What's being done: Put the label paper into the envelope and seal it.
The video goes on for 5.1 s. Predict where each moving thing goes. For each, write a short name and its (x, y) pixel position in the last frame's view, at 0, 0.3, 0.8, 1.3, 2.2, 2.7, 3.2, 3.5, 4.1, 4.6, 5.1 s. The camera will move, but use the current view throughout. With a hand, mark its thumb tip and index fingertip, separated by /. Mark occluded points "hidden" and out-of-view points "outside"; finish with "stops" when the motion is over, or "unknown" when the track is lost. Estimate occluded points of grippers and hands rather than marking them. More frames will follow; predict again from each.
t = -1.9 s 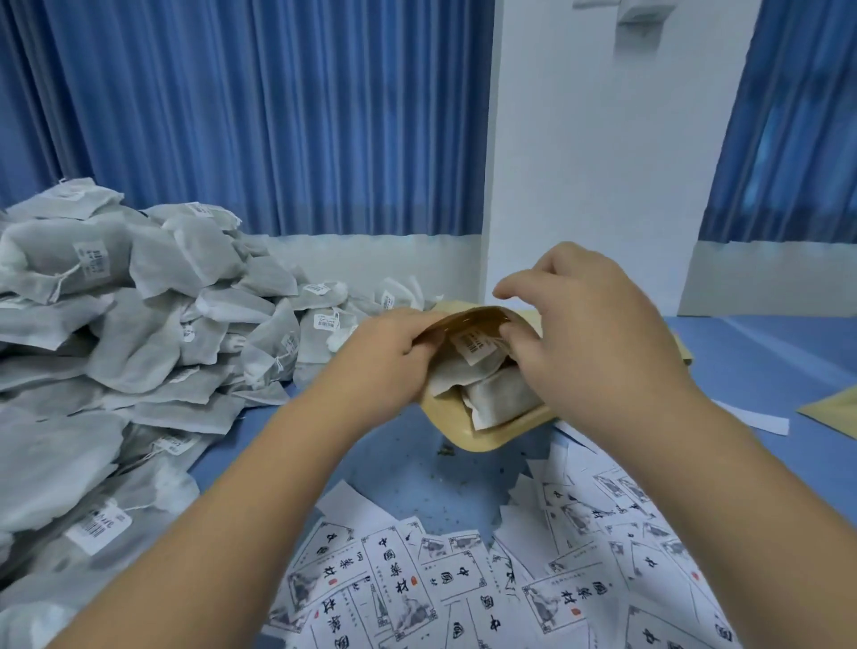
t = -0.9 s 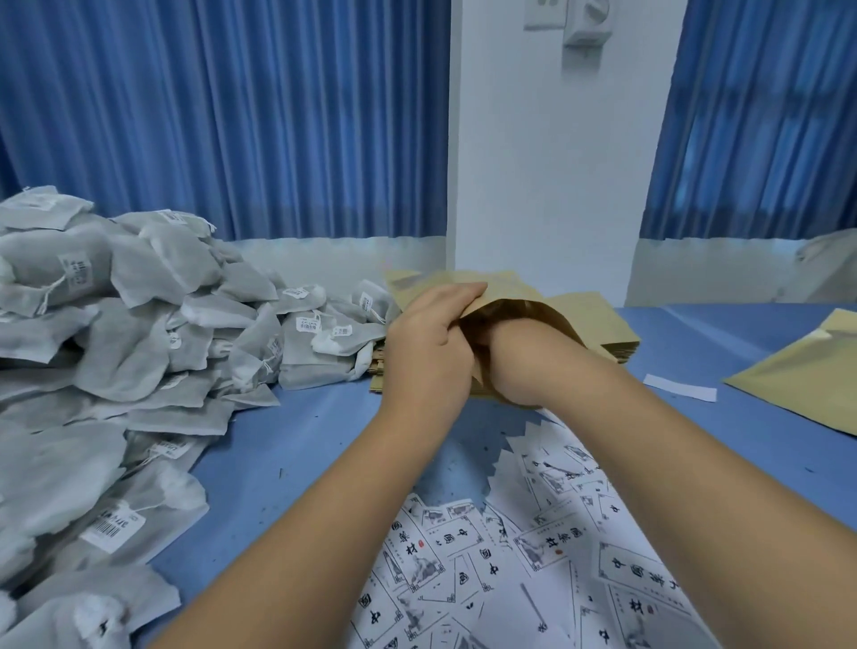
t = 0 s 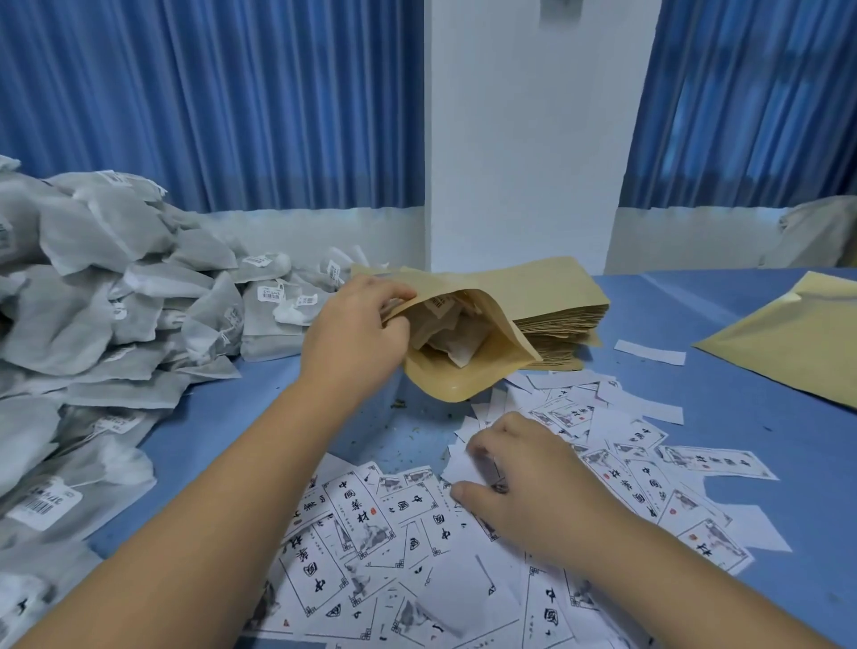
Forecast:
kraft paper envelope: (455, 332) (459, 332) (461, 328) (458, 319) (471, 301) (463, 318) (396, 336) (299, 411) (303, 465) (307, 445) (318, 456)
white label paper: (469, 464) (475, 453) (477, 441) (473, 359) (465, 313) hidden hidden hidden hidden hidden hidden
small white package: (459, 339) (463, 339) (464, 339) (465, 330) (461, 331) (458, 332) (410, 363) (293, 455) hidden hidden hidden
left hand: (390, 318)/(418, 292) (395, 321)/(424, 297) (403, 324)/(428, 300) (429, 301)/(437, 279) (446, 302)/(456, 276) (407, 296)/(443, 283) (316, 347)/(357, 283) (171, 487)/(242, 382) (297, 573)/(346, 504) (269, 603)/(299, 539) (258, 612)/(301, 534)
right hand: (444, 475)/(465, 454) (455, 459)/(464, 415) (488, 412)/(492, 423) (503, 372)/(506, 375) (457, 355)/(441, 354) (488, 402)/(491, 341) (471, 404)/(442, 375) (388, 482)/(375, 457) (430, 609)/(399, 598) (398, 540)/(380, 538) (413, 562)/(381, 543)

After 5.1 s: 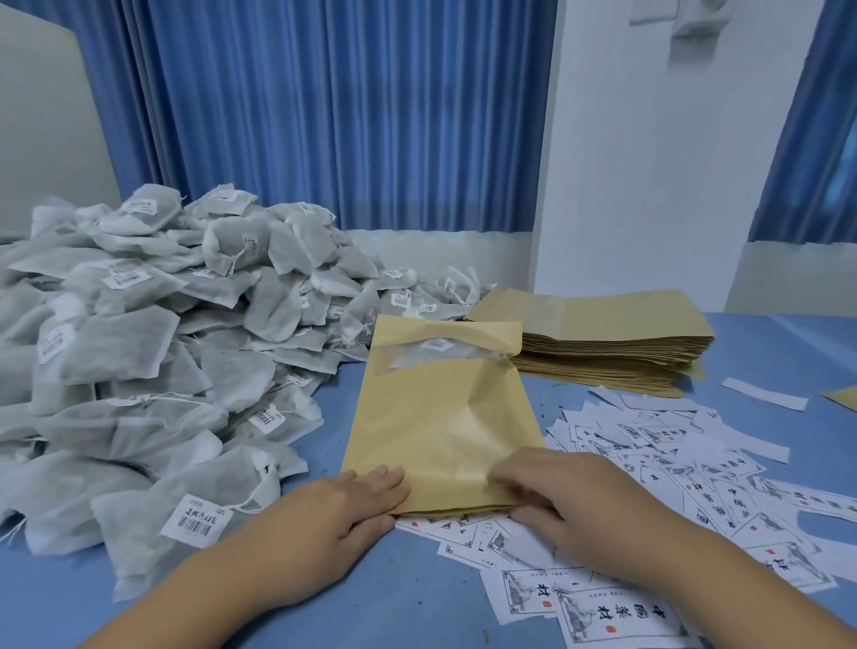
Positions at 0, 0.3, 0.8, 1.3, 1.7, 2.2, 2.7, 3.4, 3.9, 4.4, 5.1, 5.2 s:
kraft paper envelope: (445, 415) (445, 412) (441, 409) (451, 411) (453, 411) (463, 415) (475, 400) (483, 399) (478, 389) (480, 404) (847, 375) outside
left hand: (397, 510)/(426, 470) (383, 517)/(411, 480) (366, 469)/(344, 493) (354, 481)/(356, 477) (372, 491)/(371, 477) (400, 502)/(404, 476) (456, 486)/(449, 471) (441, 471)/(433, 457) (393, 416)/(391, 417) (387, 433)/(397, 421) (697, 392)/(693, 374) (795, 387)/(797, 381)
right hand: (507, 504)/(485, 484) (502, 491)/(487, 495) (522, 478)/(517, 475) (565, 469)/(551, 462) (550, 473)/(536, 476) (521, 470)/(528, 480) (519, 464)/(523, 476) (536, 447)/(541, 450) (553, 434)/(558, 440) (514, 459)/(513, 447) outside outside

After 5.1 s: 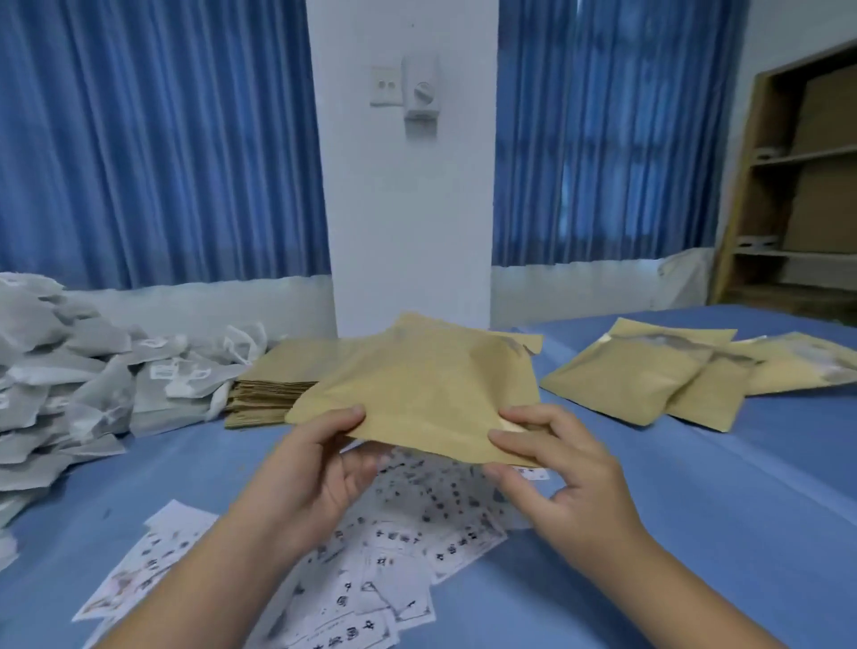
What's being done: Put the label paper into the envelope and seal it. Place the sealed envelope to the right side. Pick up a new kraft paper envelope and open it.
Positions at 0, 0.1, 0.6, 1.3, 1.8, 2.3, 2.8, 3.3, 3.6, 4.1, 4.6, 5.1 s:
kraft paper envelope: (426, 391) (495, 375) (811, 322) (803, 389) hidden hidden hidden hidden hidden hidden hidden hidden
kraft paper envelope: (301, 359) (301, 359) (301, 359) (301, 359) (301, 359) (301, 359) (298, 352) (205, 362) (224, 364) (226, 381) (223, 380) (227, 373)
left hand: (370, 420)/(383, 402) (445, 397)/(454, 390) (706, 352)/(708, 348) (521, 380)/(530, 373) (235, 443)/(248, 433) (246, 461)/(262, 450) (245, 461)/(265, 450) (287, 438)/(276, 392) (319, 420)/(309, 415) (246, 438)/(262, 426) (252, 441)/(269, 425) (252, 412)/(276, 407)
right hand: (485, 467)/(490, 441) (557, 459)/(558, 434) (827, 386)/(843, 359) (551, 413)/(542, 418) (356, 419)/(351, 398) (409, 380)/(402, 352) (432, 367)/(418, 372) (256, 366)/(268, 373) (198, 417)/(241, 411) (282, 440)/(254, 425) (273, 435)/(264, 449) (243, 427)/(255, 426)

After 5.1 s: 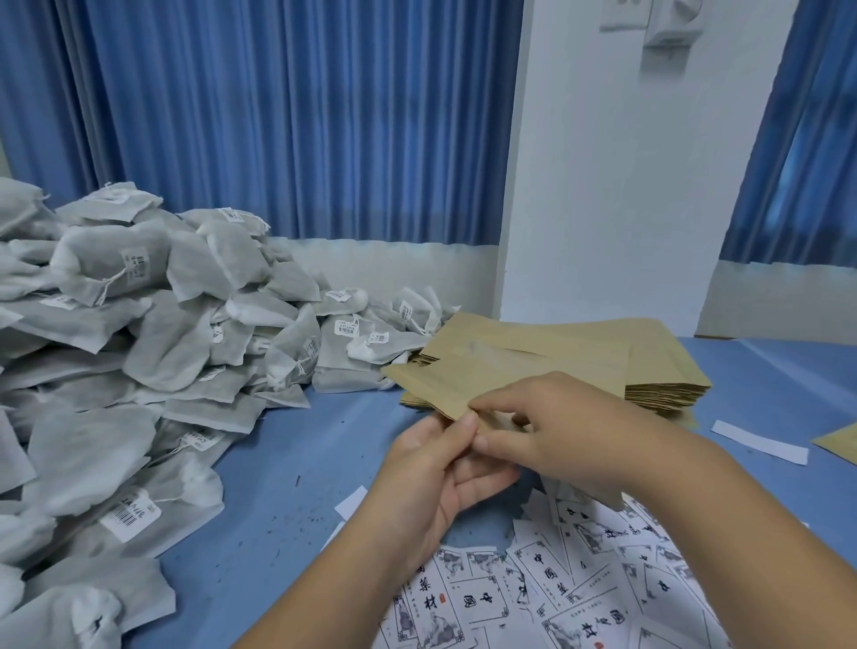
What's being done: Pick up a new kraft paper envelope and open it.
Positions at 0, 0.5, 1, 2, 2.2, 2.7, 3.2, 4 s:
kraft paper envelope: (516, 381) (514, 403) (510, 396) (509, 392) (509, 388) (489, 390) (487, 376) (477, 391)
left hand: (479, 418)/(498, 412) (482, 431)/(495, 422) (480, 441)/(492, 423) (476, 448)/(497, 416) (480, 455)/(502, 413) (467, 434)/(490, 416) (446, 441)/(471, 431) (434, 391)/(427, 398)
right hand: (467, 436)/(471, 433) (493, 400)/(499, 426) (456, 474)/(480, 429) (472, 420)/(483, 431) (476, 424)/(487, 431) (447, 420)/(455, 428) (457, 439)/(456, 440) (515, 370)/(472, 366)

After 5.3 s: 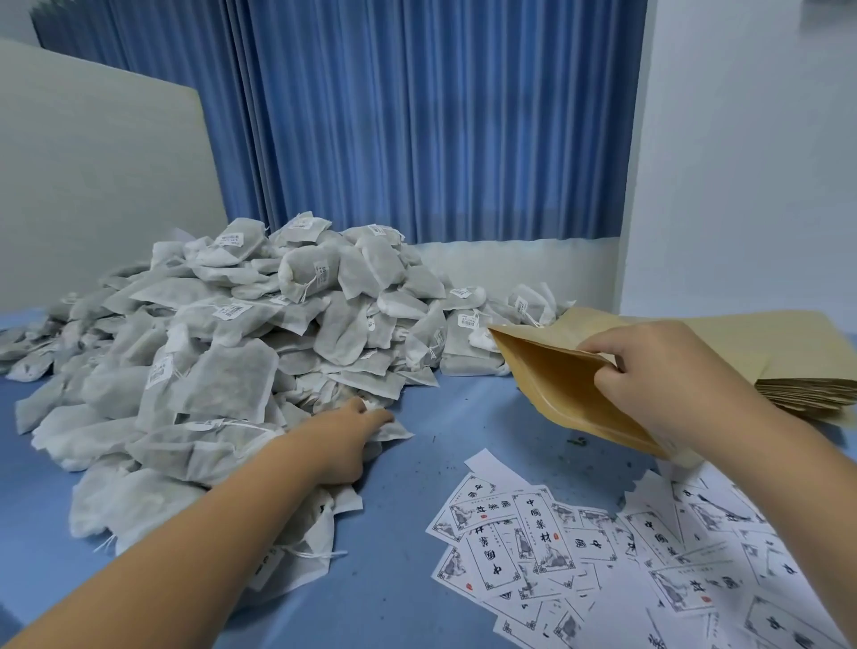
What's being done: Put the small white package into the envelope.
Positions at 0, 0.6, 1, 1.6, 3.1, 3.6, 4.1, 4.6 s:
kraft paper envelope: (603, 381) (599, 379) (605, 374) (606, 362) (608, 363) (580, 368) (515, 391) (513, 394)
small white package: (375, 428) (420, 427) (427, 412) (583, 402) (625, 386) (548, 392) (479, 398) (462, 407)
left hand: (376, 448)/(393, 414) (420, 438)/(429, 408) (409, 440)/(422, 385) (536, 423)/(558, 388) (576, 393)/(579, 374) (587, 399)/(580, 387) (372, 412)/(407, 385) (224, 444)/(283, 402)
right hand: (616, 367)/(584, 373) (615, 365)/(569, 360) (621, 364)/(580, 362) (621, 349)/(578, 334) (618, 348)/(577, 350) (590, 345)/(550, 344) (505, 365)/(481, 356) (494, 369)/(475, 368)

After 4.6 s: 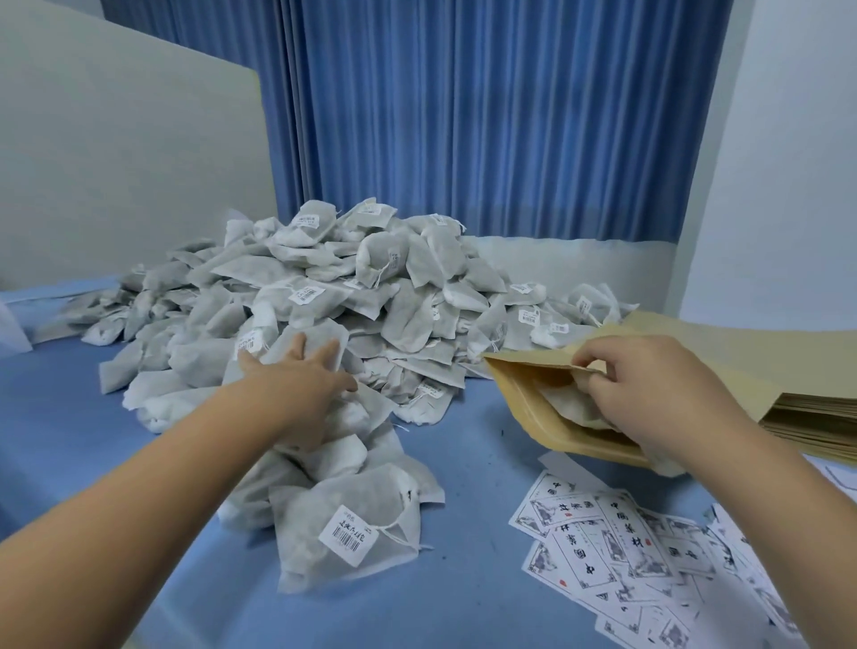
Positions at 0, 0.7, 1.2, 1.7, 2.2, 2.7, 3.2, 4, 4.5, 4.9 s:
kraft paper envelope: (609, 395) (618, 390) (643, 375) (657, 389) (672, 363) (657, 357) (644, 353) (591, 371) (573, 404) (583, 406)
small white package: (308, 355) (440, 371) (585, 401) (614, 405) (628, 378) (623, 380) (617, 366) (599, 395) (588, 413) (595, 413)
small white package: (345, 525) (345, 525) (345, 525) (345, 525) (345, 525) (345, 525) (345, 525) (362, 532) (371, 536) (428, 496)
left hand: (310, 420)/(360, 384) (438, 402)/(460, 328) (567, 438)/(580, 369) (594, 402)/(578, 364) (628, 419)/(628, 336) (605, 415)/(607, 356) (613, 401)/(615, 333) (592, 401)/(603, 398) (408, 535)/(414, 470) (433, 454)/(472, 417)
right hand: (590, 368)/(567, 366) (608, 363)/(582, 356) (636, 351)/(605, 345) (615, 351)/(595, 355) (664, 314)/(638, 316) (661, 311)/(635, 315) (646, 313)/(623, 312) (609, 315)/(592, 324) (590, 339)/(573, 341) (599, 334)/(579, 331)

